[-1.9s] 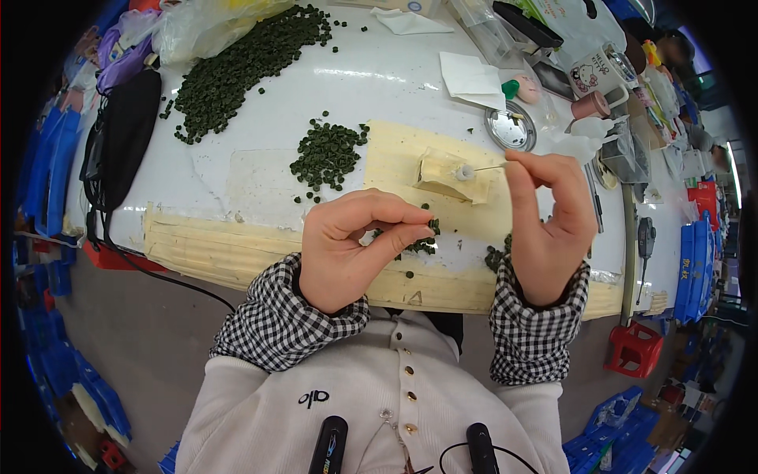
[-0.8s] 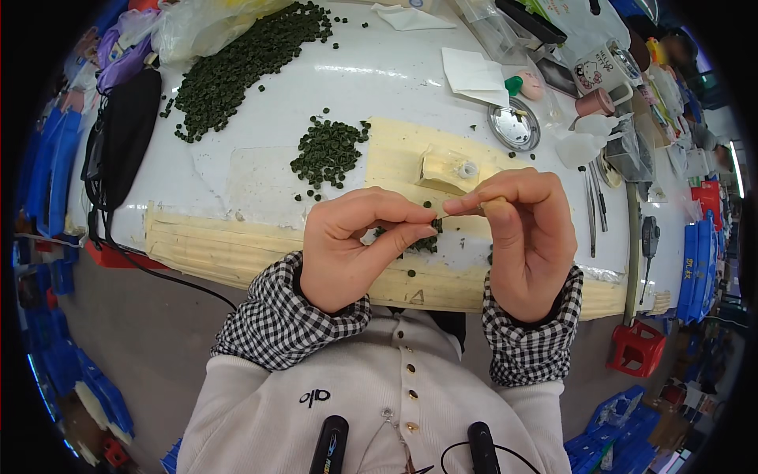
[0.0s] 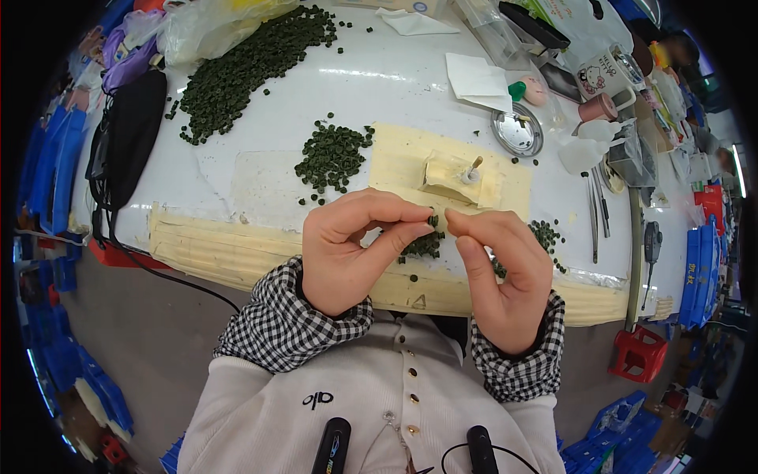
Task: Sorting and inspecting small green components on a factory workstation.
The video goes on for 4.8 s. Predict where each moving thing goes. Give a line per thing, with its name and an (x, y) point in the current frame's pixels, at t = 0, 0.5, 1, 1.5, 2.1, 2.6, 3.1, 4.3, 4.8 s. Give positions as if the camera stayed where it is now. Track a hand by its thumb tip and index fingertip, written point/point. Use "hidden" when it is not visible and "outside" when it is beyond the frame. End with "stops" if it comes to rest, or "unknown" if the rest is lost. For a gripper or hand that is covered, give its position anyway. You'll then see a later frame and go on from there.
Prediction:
handful of green components: (424, 244) (424, 244) (424, 244) (424, 244) (424, 244) (424, 244) (424, 244) (424, 244) (429, 226)
left hand: (416, 232)/(422, 214) (419, 233)/(431, 216) (418, 233)/(428, 215) (419, 237)/(430, 219) (421, 235)/(431, 217) (420, 236)/(430, 219) (423, 241)/(435, 222) (425, 287)/(435, 214) (450, 249)/(454, 227)
right hand: (463, 240)/(459, 213) (451, 251)/(448, 217) (447, 255)/(446, 218) (450, 254)/(443, 218) (452, 251)/(450, 215) (451, 252)/(449, 216) (450, 257)/(448, 223) (496, 253)/(503, 249) (497, 256)/(504, 251)

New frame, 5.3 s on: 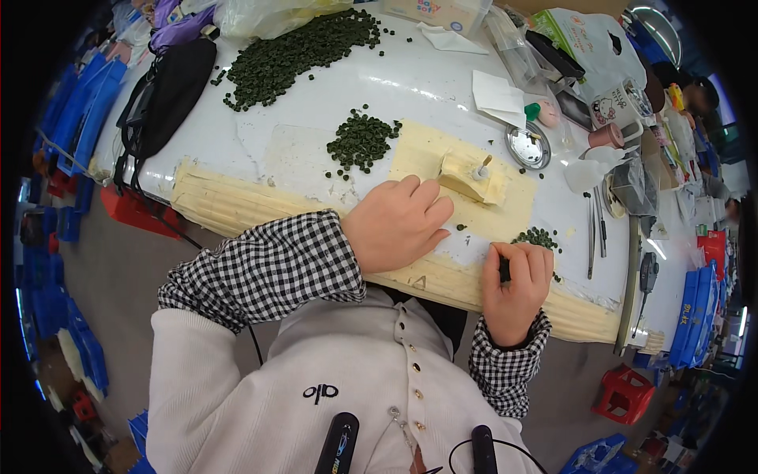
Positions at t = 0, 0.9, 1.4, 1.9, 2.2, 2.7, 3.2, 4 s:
left hand: (438, 235)/(431, 218) (438, 245)/(425, 241) (285, 52)/(271, 59) (268, 36)/(264, 64) (237, 38)/(267, 18) (367, 263)/(378, 167) (412, 277)/(456, 232) (426, 224)/(422, 204)

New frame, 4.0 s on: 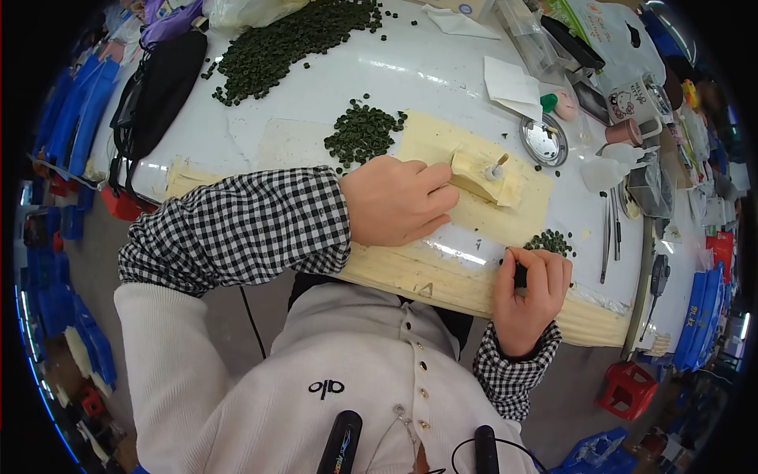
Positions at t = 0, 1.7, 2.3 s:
left hand: (434, 224)/(429, 203) (272, 42)/(262, 62) (257, 35)/(251, 40)

